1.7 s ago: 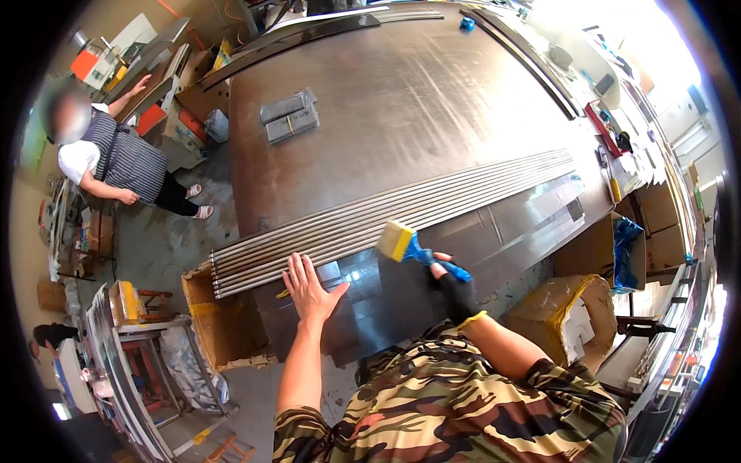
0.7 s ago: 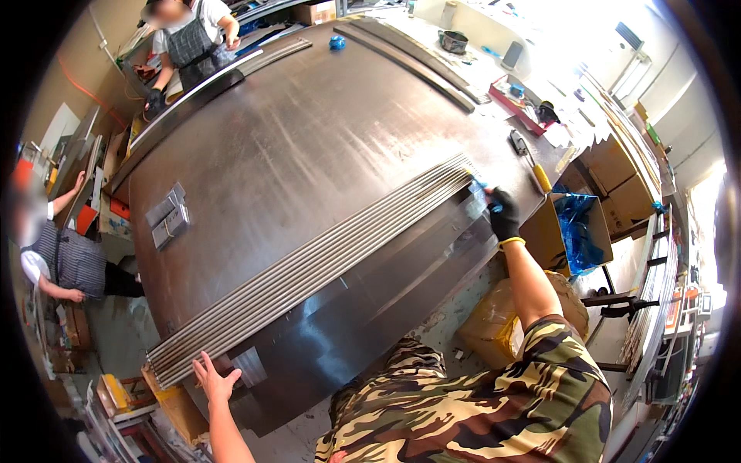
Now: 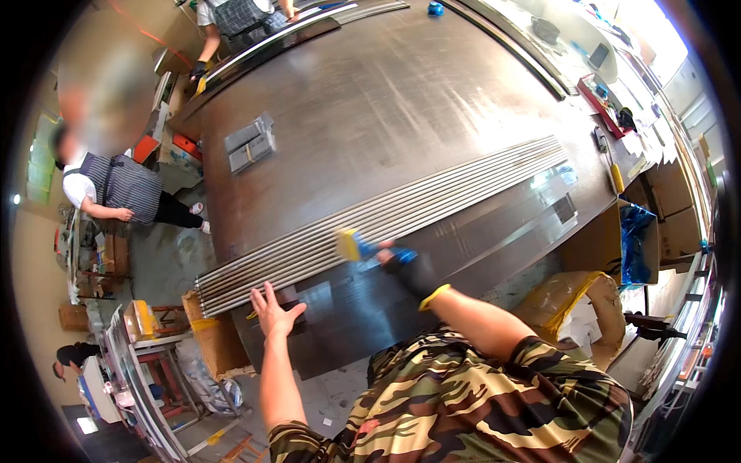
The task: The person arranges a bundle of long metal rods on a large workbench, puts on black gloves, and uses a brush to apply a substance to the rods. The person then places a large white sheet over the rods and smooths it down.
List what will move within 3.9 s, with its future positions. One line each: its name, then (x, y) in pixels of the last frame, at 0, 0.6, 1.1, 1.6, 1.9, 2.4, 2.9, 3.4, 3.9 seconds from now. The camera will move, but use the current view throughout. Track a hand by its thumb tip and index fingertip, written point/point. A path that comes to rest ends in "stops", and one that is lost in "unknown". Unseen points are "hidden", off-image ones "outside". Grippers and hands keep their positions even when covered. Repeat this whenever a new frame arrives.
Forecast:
blue-handled paintbrush: (366, 249) (515, 171) (352, 230) (547, 157) (404, 211) (337, 223) (557, 152) (558, 147) (567, 169)
left hand: (303, 308)/(265, 282) (299, 313)/(261, 284) (302, 310)/(263, 284) (297, 313)/(260, 284) (304, 309)/(267, 282) (306, 306)/(267, 282) (291, 317)/(257, 286) (291, 316)/(255, 287) (294, 309)/(260, 284)
right hand: (391, 256)/(389, 250) (527, 196)/(522, 191) (376, 233)/(376, 236) (552, 169)/(548, 163) (418, 236)/(412, 228) (352, 226)/(354, 227) (569, 153)/(567, 155) (564, 164)/(562, 159) (568, 189)/(567, 183)

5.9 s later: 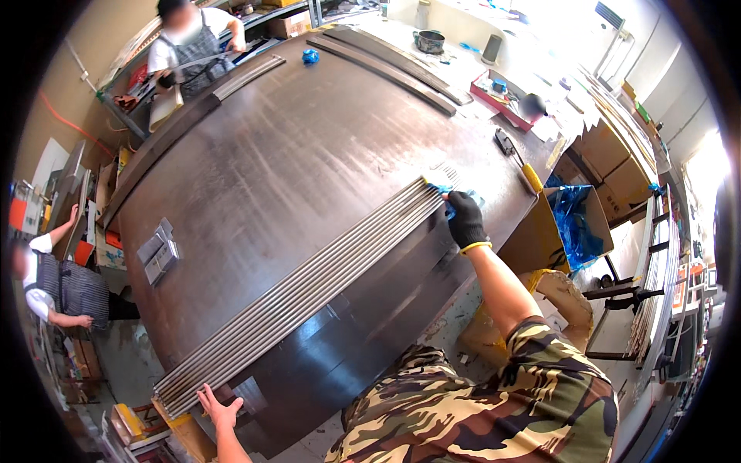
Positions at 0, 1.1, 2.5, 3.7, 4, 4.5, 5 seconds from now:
blue-handled paintbrush: (442, 190) (410, 242) (327, 328) (264, 343) (254, 332) (241, 342) (223, 326)
right hand: (443, 211)/(439, 205) (413, 269)/(407, 270) (352, 349)/(347, 340) (280, 328)/(285, 331) (268, 322)/(273, 329) (248, 326)/(254, 330) (230, 313)/(233, 317)

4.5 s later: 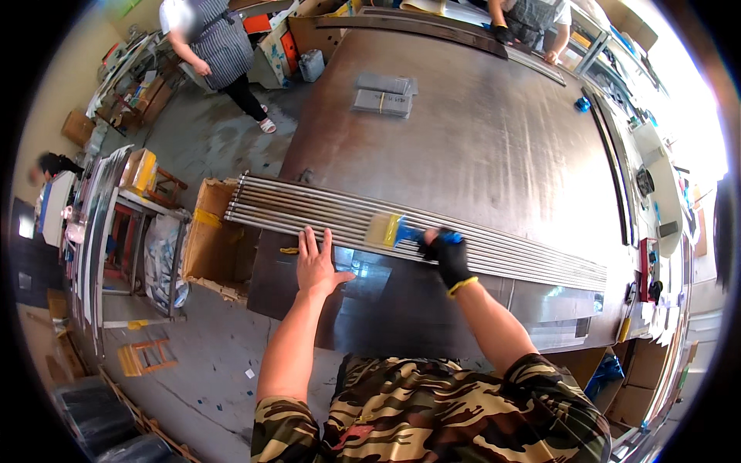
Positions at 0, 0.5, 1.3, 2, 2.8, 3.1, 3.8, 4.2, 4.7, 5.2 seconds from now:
blue-handled paintbrush: (406, 233) (407, 206) (393, 247) (408, 207) (414, 259) (431, 273) (612, 305) (595, 296) (603, 274) (503, 259)
left hand: (349, 276)/(326, 228) (352, 274)/(327, 227) (352, 274)/(328, 226) (351, 274)/(327, 228) (351, 273)/(327, 227) (345, 273)/(323, 228) (319, 271)/(306, 222) (321, 276)/(299, 227) (320, 271)/(303, 234) (321, 268)/(308, 242)
right hand: (433, 230)/(429, 236) (430, 206)/(426, 210) (414, 240)/(415, 243) (428, 207)/(424, 215) (437, 269)/(433, 272) (449, 285)/(447, 285) (613, 316)/(614, 314) (596, 316)/(599, 310) (599, 293)/(601, 288) (509, 292)/(506, 285)

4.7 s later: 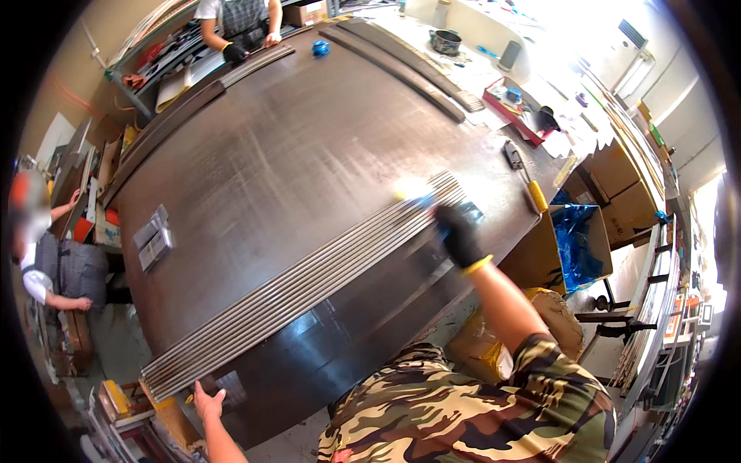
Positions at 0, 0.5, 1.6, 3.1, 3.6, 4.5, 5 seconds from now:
blue-handled paintbrush: (424, 199) (263, 320) (265, 351) (472, 170) (426, 196) (533, 88) (464, 25)
left hand: (223, 395)/(195, 380) (218, 394)/(197, 385) (219, 387)/(198, 378) (305, 364)/(286, 354) (341, 333)/(323, 319) (492, 208)/(485, 195) (481, 171)/(471, 156)
right hand: (438, 221)/(434, 214) (308, 331)/(301, 326) (299, 334)/(303, 339) (469, 190)/(466, 185) (438, 195)/(433, 193) (540, 80)/(540, 84) (471, 31)/(471, 29)

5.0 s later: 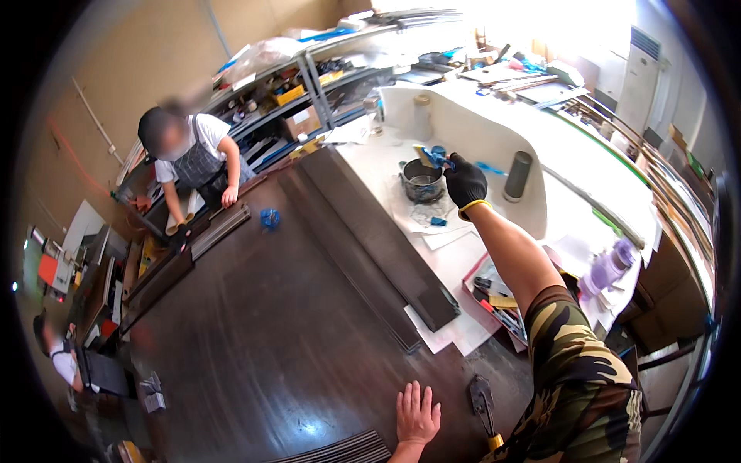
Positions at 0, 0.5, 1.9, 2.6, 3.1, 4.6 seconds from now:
blue-handled paintbrush: (435, 159) (406, 180) (400, 196) stops
left hand: (440, 405)/(429, 388) (441, 411)/(428, 391) outside outside outside outside
right hand: (448, 166)/(450, 160) (407, 201)/(412, 190) (413, 459)/(414, 453) (405, 456)/(423, 450) outside/(411, 458) outside/(438, 461)

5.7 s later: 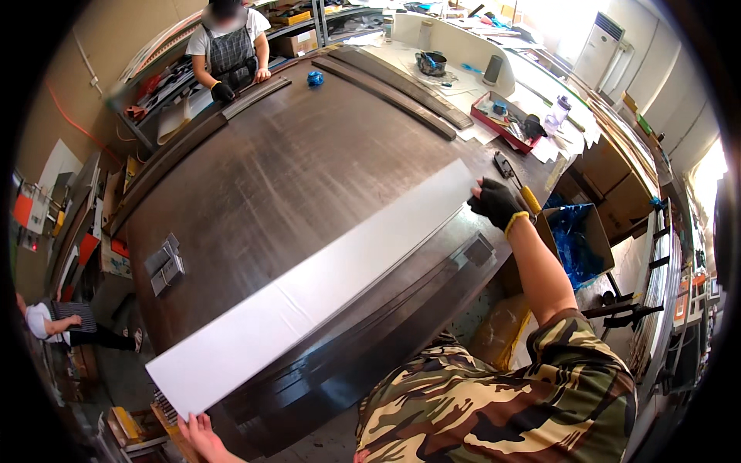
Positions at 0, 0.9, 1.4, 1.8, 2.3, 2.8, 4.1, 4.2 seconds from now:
long white sheet with a dark glossy back: (330, 281) (333, 261) (327, 265) (326, 268) (325, 269) (320, 271) stops
left hand: (189, 415)/(181, 410) (190, 356)/(184, 356) (182, 355)/(177, 355) (181, 357)/(177, 357) (186, 358)/(181, 356) (197, 359)/(191, 356) (211, 363)/(208, 362) (211, 363)/(208, 362)
right hand: (474, 188)/(475, 181) (454, 188)/(454, 187) (457, 197)/(451, 191) (458, 199)/(450, 194) (451, 196)/(452, 194) (453, 191)/(457, 194) (459, 187)/(463, 189) (459, 187)/(463, 189)

